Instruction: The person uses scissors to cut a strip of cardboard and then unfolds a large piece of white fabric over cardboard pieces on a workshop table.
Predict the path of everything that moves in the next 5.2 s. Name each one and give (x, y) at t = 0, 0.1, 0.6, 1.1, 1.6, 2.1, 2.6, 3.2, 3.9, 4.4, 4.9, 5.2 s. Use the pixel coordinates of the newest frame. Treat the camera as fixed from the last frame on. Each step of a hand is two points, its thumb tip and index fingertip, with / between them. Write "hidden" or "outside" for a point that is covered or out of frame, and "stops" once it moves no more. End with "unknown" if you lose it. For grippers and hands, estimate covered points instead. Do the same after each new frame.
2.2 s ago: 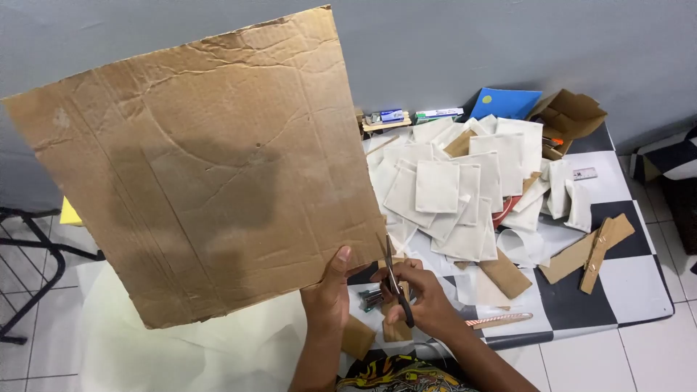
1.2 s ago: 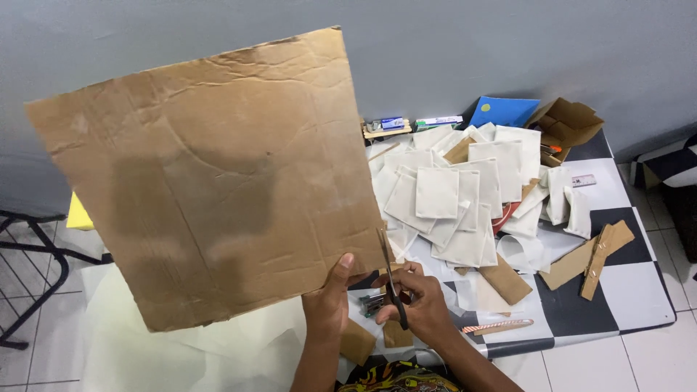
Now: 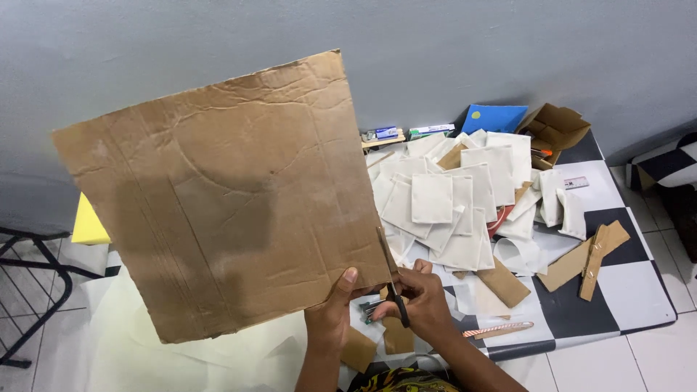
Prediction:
large brown cardboard sheet: (234, 199) (231, 200) (231, 206) (232, 210) (232, 215) (232, 219) (237, 221) (241, 224) (244, 228) (251, 236) (251, 242) (259, 245)
black-handled scissors: (393, 281) (393, 281) (395, 276) (395, 275) (396, 275) (397, 274) (397, 272) (400, 264) (402, 260) stops
left hand: (352, 272)/(328, 247) (352, 272)/(326, 248) (356, 275)/(341, 262) (357, 281)/(341, 261) (360, 285)/(343, 261) (362, 288)/(350, 271) (363, 292)/(352, 272) (366, 292)/(353, 274) (368, 295)/(352, 269) (371, 301)/(352, 273) (370, 304)/(358, 282) (372, 305)/(363, 284)
right hand: (373, 317)/(382, 296) (371, 315)/(382, 296) (373, 307)/(396, 300) (373, 304)/(386, 293) (377, 303)/(398, 296) (380, 303)/(402, 294) (382, 299)/(389, 289) (381, 290)/(404, 283) (376, 284)/(399, 282) (373, 279)/(393, 277) (378, 282)/(387, 282) (377, 283)/(401, 276)

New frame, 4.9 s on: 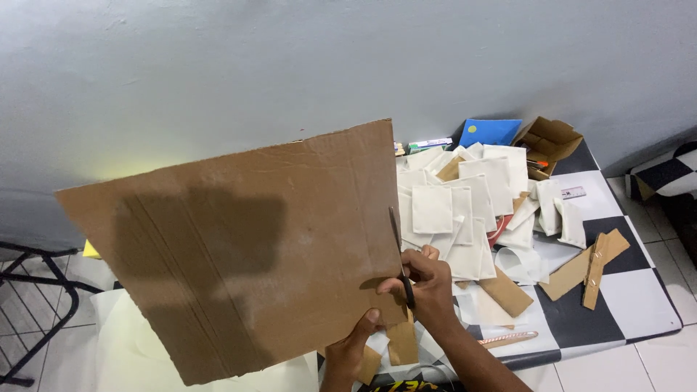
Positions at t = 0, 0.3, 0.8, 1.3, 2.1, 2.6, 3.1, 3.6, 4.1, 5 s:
large brown cardboard sheet: (257, 250) (265, 254) (268, 261) (272, 265) (279, 274) (278, 286) (279, 299) (283, 306) (299, 266) (301, 230)
black-handled scissors: (403, 264) (404, 262) (405, 257) (408, 251) (409, 242) (404, 242) (403, 247) (425, 242) (429, 273) (433, 262)
left hand: (373, 311)/(360, 290) (375, 313)/(366, 292) (379, 315)/(353, 291) (382, 318)/(360, 294) (385, 324)/(358, 300) (383, 330)/(353, 308) (384, 342)/(355, 320) (377, 348)/(365, 326) (377, 338)/(358, 310) (355, 305)/(335, 283)
right hand: (380, 288)/(388, 289) (379, 288)/(402, 283) (378, 283)/(397, 279) (382, 275)/(409, 274) (387, 268)/(405, 267) (384, 272)/(395, 268) (381, 276)/(397, 270) (400, 259)/(411, 252) (398, 296)/(407, 285) (410, 291)/(413, 279)

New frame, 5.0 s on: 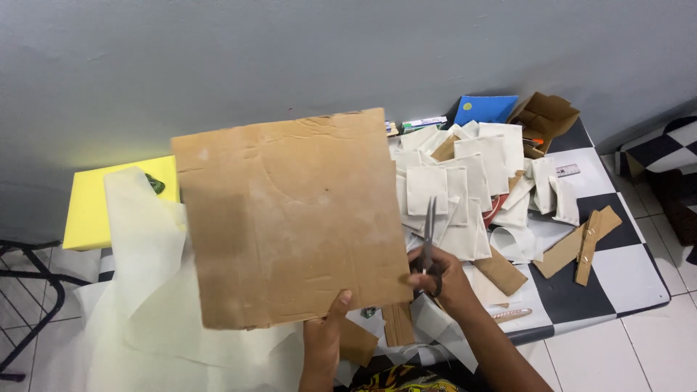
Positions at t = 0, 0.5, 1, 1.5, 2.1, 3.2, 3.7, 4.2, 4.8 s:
large brown cardboard sheet: (292, 220) (268, 196) (252, 168) (257, 157) (250, 162) (256, 164) (281, 170) (273, 170) (266, 174)
black-handled scissors: (428, 248) (431, 273) (417, 274) (390, 284) (382, 278) (379, 275) (382, 271) stops
left hand: (350, 294)/(329, 272) (340, 263)/(327, 256) (341, 242)/(302, 223) (354, 241)/(332, 227) (352, 241)/(332, 224) (352, 241)/(339, 226) (363, 247)/(348, 236) (363, 249)/(346, 233) (367, 255)/(345, 236)
right hand: (405, 279)/(408, 265) (416, 291)/(425, 275) (407, 300)/(406, 276) (385, 321)/(370, 290) (375, 319)/(363, 284) (367, 308)/(362, 281) (366, 306)/(369, 287) (367, 307)/(368, 283) (366, 301)/(379, 290)

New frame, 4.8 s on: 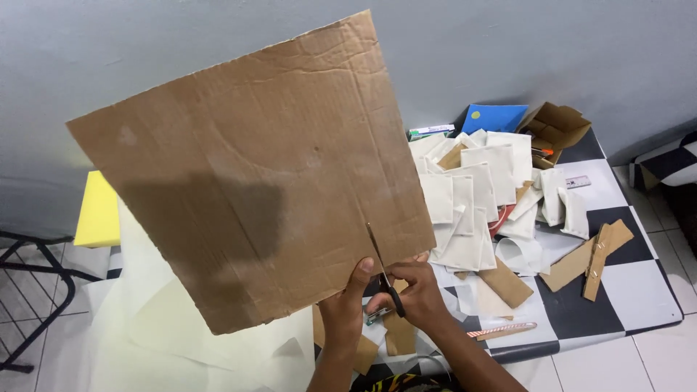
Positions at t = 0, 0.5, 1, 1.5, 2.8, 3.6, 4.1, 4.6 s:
large brown cardboard sheet: (270, 177) (262, 179) (271, 177) (268, 193) (281, 189) (267, 193) (271, 194) (275, 196)
black-handled scissors: (383, 272) (383, 269) (382, 266) (387, 267) (389, 264) (389, 263) (390, 260) (393, 259)
left hand: (368, 261)/(348, 241) (367, 264)/(345, 242) (361, 259)/(342, 241) (361, 264)/(347, 249) (367, 266)/(340, 247) (367, 269)/(344, 249) (368, 269)/(354, 255) (373, 273)/(355, 251)
right hand: (366, 307)/(380, 297) (365, 304)/(393, 294) (373, 298)/(389, 295) (373, 303)/(382, 291) (370, 293)/(384, 286) (375, 297)/(380, 279) (371, 290)/(380, 265) (374, 288)/(386, 245)

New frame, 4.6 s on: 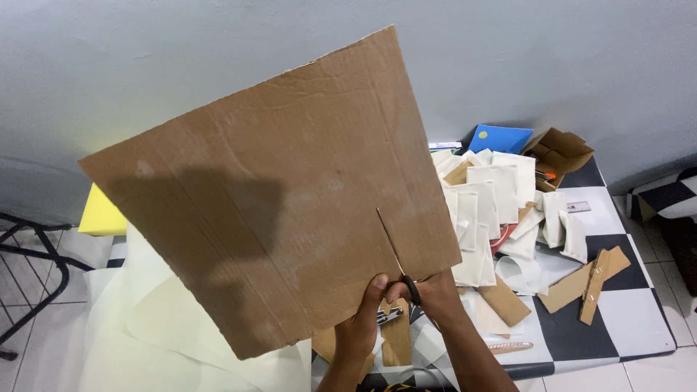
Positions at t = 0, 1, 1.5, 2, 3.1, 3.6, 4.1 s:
large brown cardboard sheet: (290, 196) (268, 187) (303, 181) (358, 187) (354, 181) (367, 180) (364, 177)
black-handled scissors: (400, 267) (390, 288) (457, 249) (468, 267) (410, 324) (409, 316) (409, 309)
left hand: (381, 278)/(364, 256) (360, 271)/(339, 259) (335, 268)/(335, 258) (358, 275)/(340, 233) (325, 266)/(318, 248) (331, 265)/(322, 244) (330, 259)/(325, 240)
right hand: (379, 294)/(393, 253) (374, 309)/(381, 306) (431, 277)/(423, 255) (431, 267)/(439, 267) (403, 353)/(409, 347) (404, 344)/(403, 335) (400, 341)/(413, 336)

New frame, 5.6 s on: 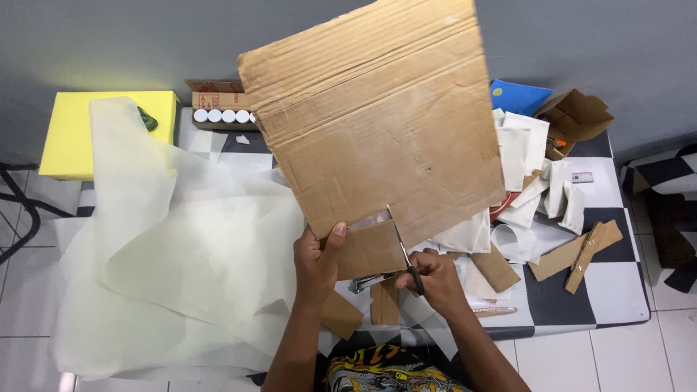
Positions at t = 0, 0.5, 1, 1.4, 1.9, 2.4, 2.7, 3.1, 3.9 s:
large brown cardboard sheet: (376, 131) (387, 134) (392, 129) (377, 126) (386, 158) (226, 168) (216, 210) (293, 186) (346, 189)
black-handled scissors: (406, 257) (407, 258) (406, 259) (470, 242) (497, 234) (389, 211) (389, 232) (424, 239) (448, 221)
small rectangular cardboard piece: (368, 250) (372, 256) (371, 253) (369, 246) (350, 307) (297, 332) (296, 324) (346, 323) (347, 228)
left hand: (336, 220)/(341, 214) (343, 223)/(348, 215) (341, 222)/(343, 213) (334, 225)/(331, 206) (347, 273)/(337, 243) (265, 294)/(273, 290) (263, 299)/(268, 289) (318, 289)/(323, 284) (325, 220)/(311, 210)
right hand: (394, 278)/(410, 281) (394, 283)/(408, 284) (392, 288)/(406, 286) (451, 261)/(440, 242) (455, 230)/(472, 203) (367, 239)/(373, 223) (391, 250)/(396, 246) (422, 251)/(430, 255) (443, 238)/(456, 228)

